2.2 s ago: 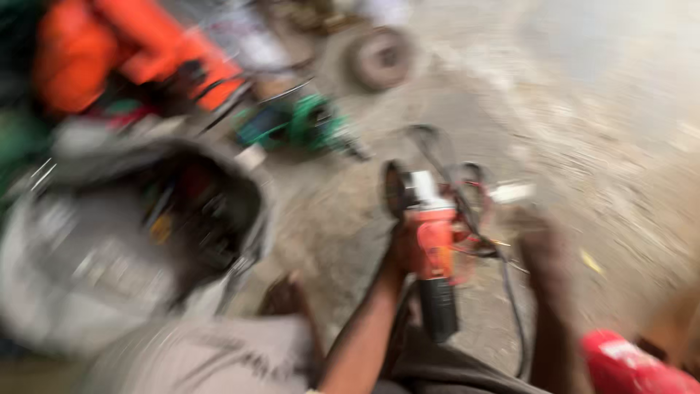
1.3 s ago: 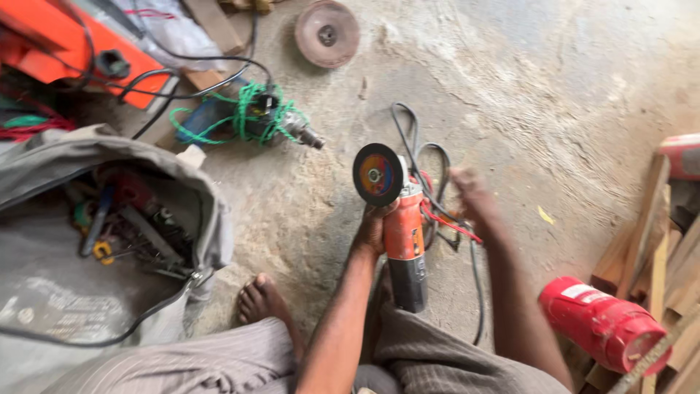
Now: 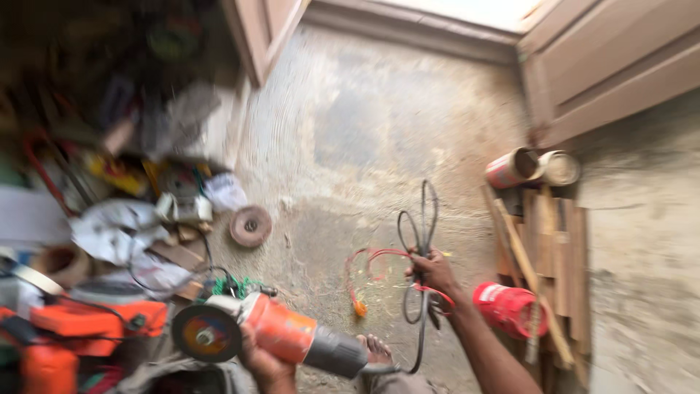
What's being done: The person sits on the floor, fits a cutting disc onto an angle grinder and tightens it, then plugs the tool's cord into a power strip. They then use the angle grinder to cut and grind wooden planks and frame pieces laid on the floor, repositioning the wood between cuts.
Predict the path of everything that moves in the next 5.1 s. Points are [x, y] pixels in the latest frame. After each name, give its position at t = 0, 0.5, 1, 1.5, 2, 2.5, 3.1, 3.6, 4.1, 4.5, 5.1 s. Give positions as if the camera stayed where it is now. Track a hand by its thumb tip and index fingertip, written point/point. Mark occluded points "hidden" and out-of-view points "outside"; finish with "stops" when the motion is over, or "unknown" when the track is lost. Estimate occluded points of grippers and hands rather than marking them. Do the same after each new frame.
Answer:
orange angle grinder: [279, 331] [391, 369] outside outside outside outside outside outside outside outside outside
black and red power cord with orange plug: [421, 263] [565, 331] [589, 113] outside outside outside outside outside outside stops
left hand: [243, 325]/[263, 295] [428, 289]/[421, 267] outside outside outside outside outside outside outside outside outside
right hand: [406, 257]/[401, 242] outside/[564, 386] outside/[607, 52] outside outside outside outside outside outside outside outside

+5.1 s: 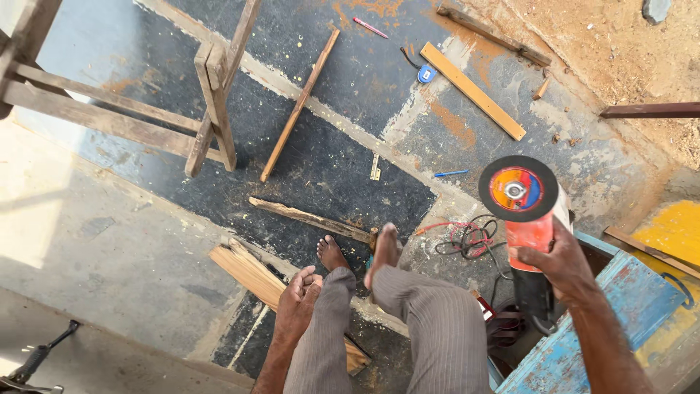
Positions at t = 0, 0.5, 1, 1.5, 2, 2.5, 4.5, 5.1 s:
orange angle grinder: [529, 235] [406, 140] [369, 84] [352, 80] stops
black and red power cord with orange plug: [472, 238] [472, 238] [472, 238] [472, 238] [429, 221] [457, 204] [447, 239] [447, 239]
left hand: [321, 283]/[314, 268] [406, 188]/[383, 158] [379, 116]/[350, 95] [353, 107]/[333, 87] [393, 203]/[401, 187] [439, 78]/[444, 84] unknown
right hand: [517, 254]/[522, 222] [400, 140]/[399, 131] [362, 86]/[366, 78] [438, 228]/[442, 229] [416, 226]/[421, 229] [488, 302]/[494, 310] [403, 292]/[403, 282] [404, 252]/[409, 250]

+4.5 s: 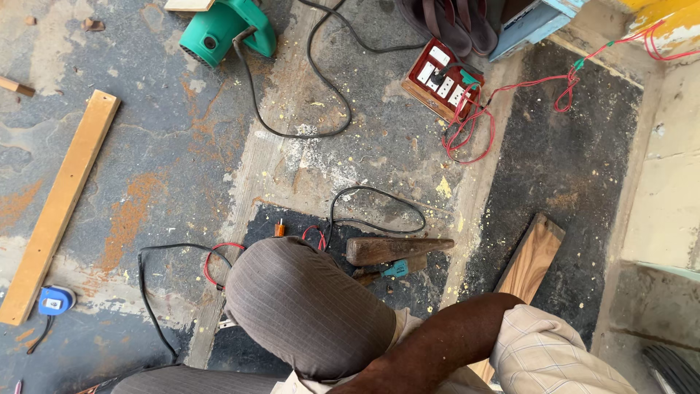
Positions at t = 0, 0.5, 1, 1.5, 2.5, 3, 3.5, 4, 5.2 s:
black and red power cord with orange plug: [224, 260] [224, 260] [235, 266] [178, 284] [243, 259] [279, 249] [328, 213] [324, 203] [317, 207]
right hand: [347, 392]/outside [322, 212]/[318, 200] [296, 227]/[283, 217] [248, 234]/[242, 189] [219, 198]/[214, 194] [248, 210]/[245, 217] [406, 131]/[398, 126] [444, 92]/[449, 87] [409, 61]/[422, 60]

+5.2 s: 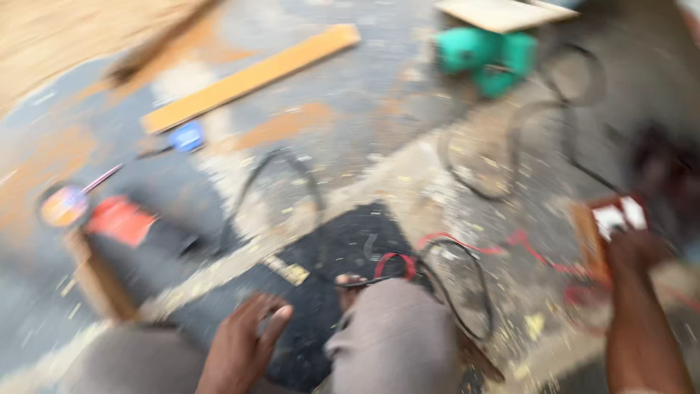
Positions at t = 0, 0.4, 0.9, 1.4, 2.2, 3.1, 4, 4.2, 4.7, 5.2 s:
orange angle grinder: [122, 222] [122, 222] [99, 201] [120, 192] outside outside outside outside outside outside
black and red power cord with orange plug: [410, 263] outside stops
left hand: [279, 313]/[274, 311] outside outside outside [28, 385]/outside outside outside outside outside outside
right hand: [604, 217]/[615, 226] [300, 199]/[306, 188] [144, 221]/[163, 185] [156, 208]/[161, 174] outside outside outside outside outside outside

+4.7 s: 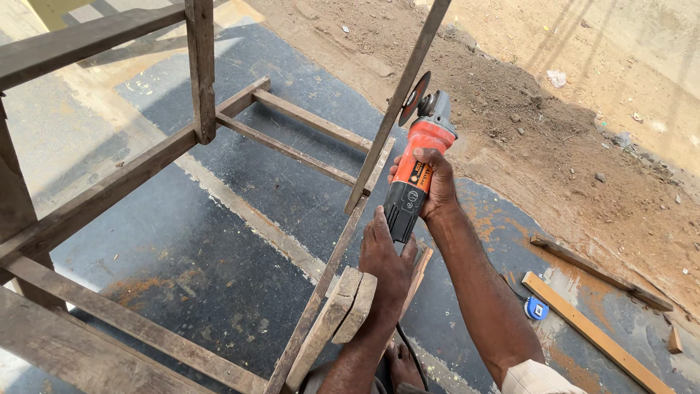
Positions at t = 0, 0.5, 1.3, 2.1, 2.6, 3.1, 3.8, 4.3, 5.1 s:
orange angle grinder: [420, 162] [416, 160] [421, 165] [408, 166] [411, 166] [408, 165] [406, 168] stops
left hand: [414, 239]/[377, 208] [409, 241]/[372, 209] [358, 197]/[362, 188] [364, 143]/[365, 106] [366, 143]/[372, 101] stops
right hand: [419, 154]/[400, 158] [414, 154]/[397, 159] [423, 158]/[404, 160] [405, 157]/[394, 154] [408, 157]/[396, 155] [405, 157]/[395, 155] stops

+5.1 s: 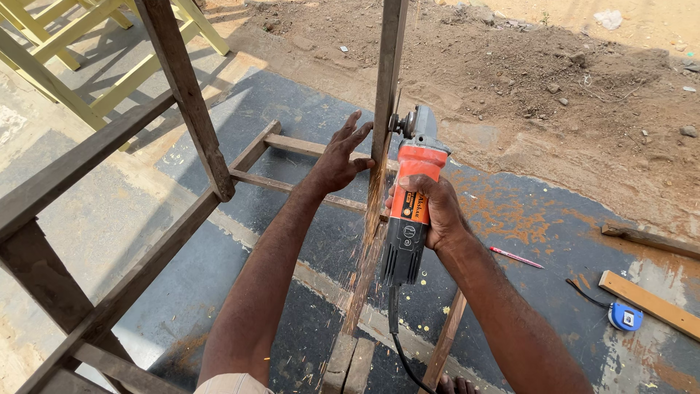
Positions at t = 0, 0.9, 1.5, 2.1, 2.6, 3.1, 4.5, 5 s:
orange angle grinder: [416, 192] [464, 212] [530, 242] [554, 255] [600, 273] outside outside outside
small rusty bolt: hidden hidden [352, 126] [335, 150] [466, 132] hidden hidden hidden
left hand: [375, 165]/[375, 120] [368, 142]/[370, 125] [343, 120]/[347, 122] [322, 145]/[318, 164] [451, 156]/[429, 140] outside/[663, 389] [436, 358]/[427, 353] outside
right hand: [409, 181]/[402, 176] [463, 205]/[447, 203] [532, 238]/[510, 232] [555, 251]/[532, 244] [604, 270]/[582, 254] outside outside outside

